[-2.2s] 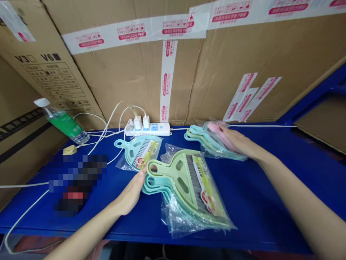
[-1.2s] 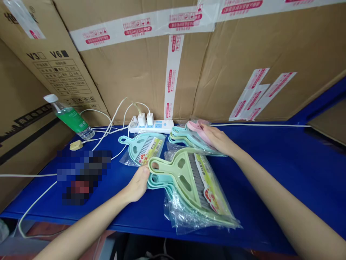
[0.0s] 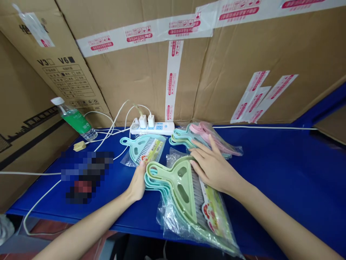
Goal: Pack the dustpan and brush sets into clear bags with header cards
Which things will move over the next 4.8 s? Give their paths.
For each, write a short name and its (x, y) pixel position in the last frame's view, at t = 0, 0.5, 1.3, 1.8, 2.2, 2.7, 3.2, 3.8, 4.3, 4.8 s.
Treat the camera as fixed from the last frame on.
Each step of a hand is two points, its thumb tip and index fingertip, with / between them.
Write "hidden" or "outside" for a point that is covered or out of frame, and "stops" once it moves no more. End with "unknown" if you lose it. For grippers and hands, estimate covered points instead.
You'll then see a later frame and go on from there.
green brush with grey bristles: (191, 191) (197, 187) stops
yellow header card: (213, 206) (214, 195) stops
left hand: (145, 158)/(161, 168) (150, 159)/(158, 161) (147, 164)/(156, 162) (138, 180)/(141, 181) (142, 185)/(139, 194) (146, 189)/(143, 199) (145, 185)/(143, 193) (146, 200)/(138, 210) (145, 200)/(139, 208) (149, 200)/(137, 213)
right hand: (190, 159)/(185, 160) (217, 135)/(219, 128) (203, 142)/(201, 138) (203, 145)/(198, 135) (206, 142)/(200, 143) (211, 152)/(214, 169) (205, 157)/(210, 170) (216, 170)/(214, 175) (229, 174)/(232, 187) (229, 173)/(224, 176)

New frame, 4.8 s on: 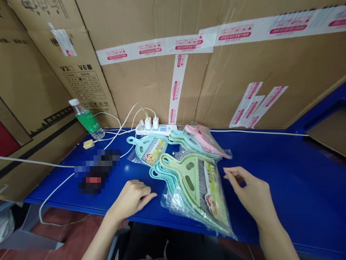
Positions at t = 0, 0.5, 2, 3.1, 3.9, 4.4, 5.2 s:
stack of bagged dustpan sets with pink top: (199, 142) (199, 142) (199, 142) (199, 142) (199, 142) (199, 142) (213, 138)
left hand: (155, 192)/(144, 203) (156, 189)/(147, 200) (155, 187)/(148, 197) (154, 185)/(145, 198) (155, 180)/(157, 160) (159, 181)/(163, 175) (161, 181)/(162, 178)
right hand: (226, 169)/(223, 172) (224, 168)/(236, 186) (221, 179)/(220, 183) (223, 177)/(215, 178) (216, 188)/(216, 165) (184, 144)/(179, 127) (181, 146)/(178, 137)

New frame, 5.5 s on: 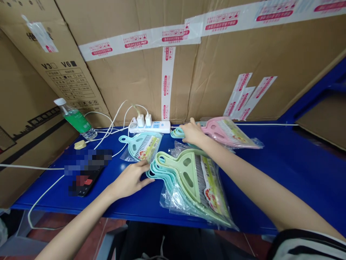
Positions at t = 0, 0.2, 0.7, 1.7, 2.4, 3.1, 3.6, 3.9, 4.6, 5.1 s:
stack of bagged dustpan sets with pink top: (219, 134) (232, 135) (252, 134) (238, 135) (240, 137) stops
stack of bagged blue and green dustpan sets: (191, 185) (191, 185) (215, 185) (267, 186) (267, 183) stops
light blue dustpan: (142, 146) (142, 146) (142, 146) (142, 146) (144, 148) (145, 151) (146, 152) (147, 153) (149, 157) (142, 173)
light blue hand brush: (142, 147) (142, 147) (142, 147) (142, 147) (144, 149) (144, 151) (146, 152) (146, 154) (147, 159) (138, 174)
yellow header card: (150, 148) (150, 148) (150, 148) (150, 148) (150, 150) (152, 152) (155, 153) (155, 153) (158, 154) (161, 150)
clear plastic bag: (142, 149) (142, 149) (142, 149) (142, 149) (147, 151) (149, 152) (149, 153) (150, 155) (151, 162) (149, 180)
light green dustpan: (195, 178) (195, 178) (220, 173) (275, 177) (275, 171) stops
green brush with grey bristles: (195, 177) (195, 177) (219, 172) (274, 174) (276, 169) stops
yellow header card: (210, 183) (210, 183) (235, 180) (297, 186) hidden hidden hidden hidden hidden hidden
clear plastic bag: (201, 183) (201, 183) (226, 179) (285, 183) (289, 176) stops
left hand: (154, 178)/(157, 172) (156, 177)/(159, 171) (169, 176)/(167, 171) (212, 178)/(208, 170) (143, 145)/(146, 143) (132, 150)/(137, 147) (124, 153)/(136, 142) (124, 156)/(137, 143) (128, 162)/(138, 147) (117, 181)/(126, 162)
right hand: (182, 140)/(179, 133) (192, 139)/(188, 132) (204, 137)/(202, 130) (237, 125)/(228, 122) (164, 170)/(160, 166) (160, 157)/(158, 158) (164, 158)/(160, 154) (162, 153)/(157, 152) (159, 160)/(156, 142) (164, 149)/(157, 143)

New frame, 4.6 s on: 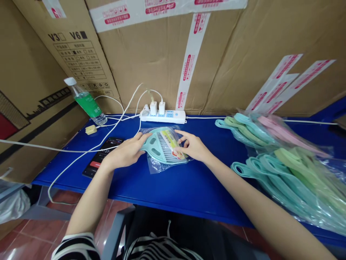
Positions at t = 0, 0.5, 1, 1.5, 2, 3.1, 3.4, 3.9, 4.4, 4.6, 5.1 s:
light blue dustpan: (163, 147) (158, 163) (157, 167) (174, 148) (180, 145) (186, 140) (188, 144) (190, 128) (206, 121) stops
light blue hand brush: (161, 148) (153, 163) (154, 167) (171, 147) (176, 144) (182, 140) (186, 141) (199, 147) (198, 151) (200, 145) (210, 145)
yellow header card: (173, 144) (176, 140) (170, 132) hidden hidden hidden (182, 129) (182, 129) (182, 129) (182, 129) (178, 128)
clear plastic bag: (167, 152) (166, 169) (167, 170) (175, 149) (176, 145) (120, 131) stops
left hand: (142, 150)/(153, 135) (133, 168)/(142, 150) (131, 168)/(139, 151) (146, 145)/(157, 133) (151, 156)/(165, 151) (160, 144)/(162, 137) (166, 150)/(168, 142) (170, 132)/(173, 124) (186, 116)/(189, 112) (184, 113)/(189, 110) (165, 134)/(170, 131)
right hand: (174, 150)/(170, 132) (180, 139)/(172, 132) (176, 135)/(171, 134) (184, 147)/(184, 143) (189, 144)/(187, 135) (200, 135)/(198, 122) (174, 160)/(179, 163) (192, 151)/(198, 155) (191, 159)/(192, 163) (189, 157)/(191, 159) (191, 150)/(192, 152)

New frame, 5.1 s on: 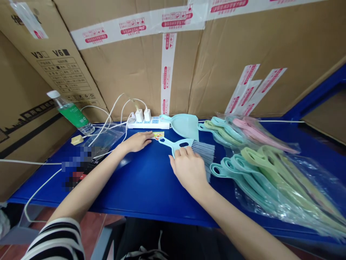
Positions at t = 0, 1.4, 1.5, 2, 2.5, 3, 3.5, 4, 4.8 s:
light blue hand brush: (188, 149) (181, 153) (181, 152) (182, 154) (187, 153) stops
light green dustpan: (279, 169) (279, 169) (279, 169) (279, 169) (279, 169) (261, 162) (182, 172) (155, 177) (151, 181)
green brush with grey bristles: (280, 167) (280, 167) (280, 167) (280, 167) (280, 167) (254, 156) (178, 171) (152, 176) (147, 182)
yellow header card: hidden hidden hidden hidden hidden (303, 172) (207, 178) (171, 176) (145, 133)
clear plastic bag: (295, 176) (295, 176) (295, 176) (295, 176) (295, 176) (272, 169) (189, 181) (158, 183) (149, 186)
left hand: (149, 140)/(155, 137) (163, 120)/(171, 122) (164, 121)/(172, 122) (166, 121)/(170, 124) (258, 149)/(263, 141) (224, 152)/(246, 151) (145, 177)/(166, 170) (115, 186)/(136, 179) (109, 192)/(125, 184)
right hand: (171, 155)/(174, 157) (166, 161)/(172, 145) (166, 161)/(171, 144) (166, 164)/(173, 141) (172, 175)/(172, 156) outside/(343, 177) (222, 180)/(211, 171) (173, 176)/(172, 175) (141, 132)/(142, 129)

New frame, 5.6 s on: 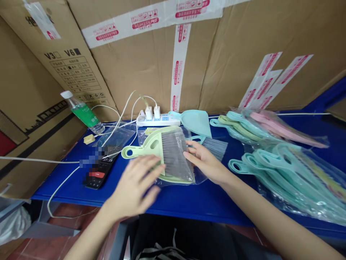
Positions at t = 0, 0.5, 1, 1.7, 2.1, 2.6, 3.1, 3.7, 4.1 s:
light green dustpan: (167, 155) (186, 135) (181, 149) (192, 152) (186, 118) (198, 121) (197, 120) (208, 118) (208, 118)
green brush with grey bristles: (163, 153) (182, 134) (177, 148) (190, 153) (199, 157) (194, 154) (200, 146) (221, 161) (221, 161)
clear plastic bag: (170, 155) (137, 134) (120, 136) stops
left hand: (155, 181)/(163, 167) (126, 152)/(140, 140) (150, 156)/(150, 136) (169, 159)/(169, 151) (165, 117)/(166, 111) (180, 115)/(183, 113) (178, 116)/(181, 111) (242, 147)/(245, 138) (269, 161)/(293, 161)
right hand: (180, 152)/(177, 146) (202, 134)/(203, 128) (197, 146)/(190, 139) (176, 171)/(184, 175) (187, 170)/(191, 168) (177, 162)/(180, 152) (181, 154)/(186, 147) (272, 192)/(257, 184) outside

